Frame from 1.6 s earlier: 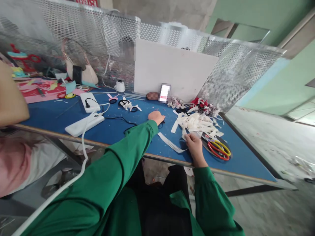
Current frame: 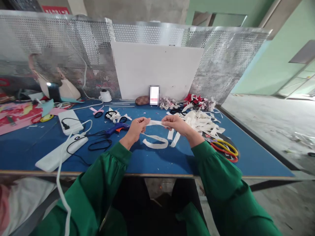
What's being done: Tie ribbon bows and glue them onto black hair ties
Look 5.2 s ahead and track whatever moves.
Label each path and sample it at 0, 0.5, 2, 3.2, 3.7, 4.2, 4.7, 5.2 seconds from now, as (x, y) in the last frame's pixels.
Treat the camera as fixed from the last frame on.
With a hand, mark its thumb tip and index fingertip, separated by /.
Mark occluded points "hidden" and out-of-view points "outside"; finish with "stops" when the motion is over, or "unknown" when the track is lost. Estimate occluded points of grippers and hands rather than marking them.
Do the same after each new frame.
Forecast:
white ribbon strip: (156, 123) (157, 119) (162, 126) (162, 127) (172, 119) (154, 128) (160, 130) (160, 129)
left hand: (151, 120)/(146, 125) (146, 120)/(144, 124) (158, 126)/(160, 121) (162, 128)/(161, 135) (154, 122)/(149, 129) (127, 124)/(123, 127) (161, 122)/(162, 122) (160, 127)/(159, 131)
right hand: (161, 124)/(163, 125) (189, 109)/(190, 113) (166, 121)/(166, 120) (164, 123)/(166, 125) (207, 109)/(210, 110) (185, 115)/(189, 117) (163, 126)/(164, 128) (163, 126)/(163, 129)

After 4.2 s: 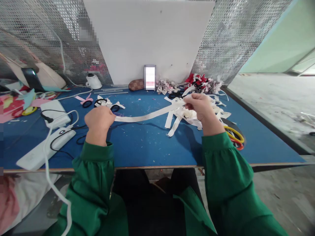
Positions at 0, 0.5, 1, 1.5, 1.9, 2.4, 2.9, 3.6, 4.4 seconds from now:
white ribbon strip: (148, 117) (154, 119) (154, 118) (153, 114) (153, 118) (154, 118) (154, 117) stops
left hand: (117, 114)/(113, 117) (154, 110)/(156, 109) (154, 115)/(153, 120) (153, 115)/(149, 120) (153, 116)/(151, 122) (153, 117)/(149, 123) (158, 120)/(156, 122) (154, 117)/(154, 120) (152, 116)/(151, 119)
right hand: (184, 99)/(189, 101) (157, 114)/(159, 116) (158, 114)/(158, 117) (157, 119)/(154, 107) (155, 117)/(157, 117) (155, 119)/(155, 118) (157, 114)/(158, 116) (155, 114)/(160, 114) (155, 115)/(158, 117)

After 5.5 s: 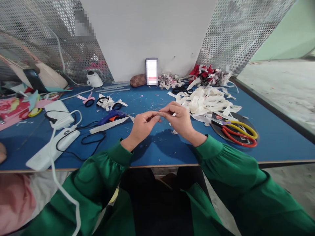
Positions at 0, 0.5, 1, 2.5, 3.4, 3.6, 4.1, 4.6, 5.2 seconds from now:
left hand: (160, 116)/(162, 120) (152, 114)/(152, 114) (156, 114)/(151, 119) (160, 115)/(161, 117) (160, 117)/(154, 117) (157, 114)/(153, 118) (156, 114)/(155, 116) (158, 112)/(157, 116) (158, 113)/(162, 117)
right hand: (160, 112)/(160, 114) (167, 106)/(168, 109) (166, 106)/(167, 109) (160, 112)/(161, 114) (167, 104)/(168, 107) (167, 104)/(168, 107) (163, 107)/(165, 111) (157, 114)/(159, 116) (158, 113)/(161, 113)

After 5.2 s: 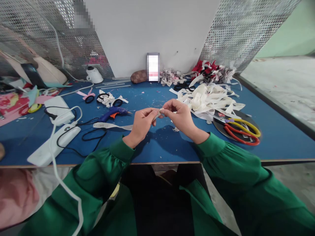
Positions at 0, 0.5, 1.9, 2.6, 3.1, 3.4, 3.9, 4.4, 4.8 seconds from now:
left hand: (160, 109)/(163, 114) (155, 111)/(155, 109) (160, 109)/(158, 113) (161, 110)/(164, 113) (159, 109)/(161, 114) (154, 111)/(155, 108) (159, 111)/(155, 115) (159, 111)/(157, 115) (159, 110)/(158, 115)
right hand: (160, 109)/(163, 110) (171, 98)/(172, 103) (160, 108)/(163, 111) (161, 108)/(163, 109) (164, 107)/(164, 109) (172, 99)/(171, 102) (171, 100)/(171, 103) (169, 100)/(170, 104) (161, 107)/(162, 111)

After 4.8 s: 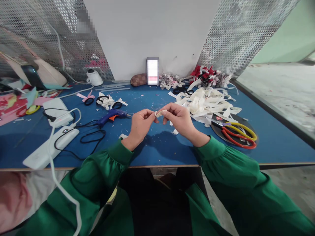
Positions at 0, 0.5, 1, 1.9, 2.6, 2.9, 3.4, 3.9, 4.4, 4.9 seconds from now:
right hand: (160, 111)/(161, 114) (161, 112)/(161, 113) (166, 106)/(166, 109) (167, 104)/(168, 107) (159, 112)/(160, 114) (160, 111)/(161, 113) (160, 112)/(160, 113) (167, 104)/(168, 107) (166, 105)/(166, 108) (162, 110)/(163, 113)

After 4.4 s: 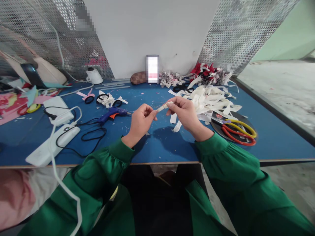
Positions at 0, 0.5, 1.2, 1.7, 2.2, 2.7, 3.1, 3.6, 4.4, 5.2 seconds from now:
white ribbon strip: (161, 108) (160, 111) (162, 110) (161, 109) (163, 108) (164, 108) (164, 90) (162, 112) (154, 110) (151, 107)
left hand: (158, 111)/(153, 114) (157, 111)/(156, 115) (160, 112)/(163, 113) (156, 111)/(156, 109) (159, 112)/(155, 117) (159, 110)/(159, 115) (157, 112)/(157, 112) (160, 113)/(157, 117) (158, 110)/(161, 100) (152, 104)/(147, 88)
right hand: (166, 102)/(166, 106) (162, 107)/(163, 110) (160, 108)/(160, 108) (166, 101)/(168, 105) (168, 102)/(168, 105) (168, 100)/(169, 104) (182, 98)/(181, 89) (164, 115)/(157, 107) (164, 107)/(163, 108) (160, 113)/(159, 115)

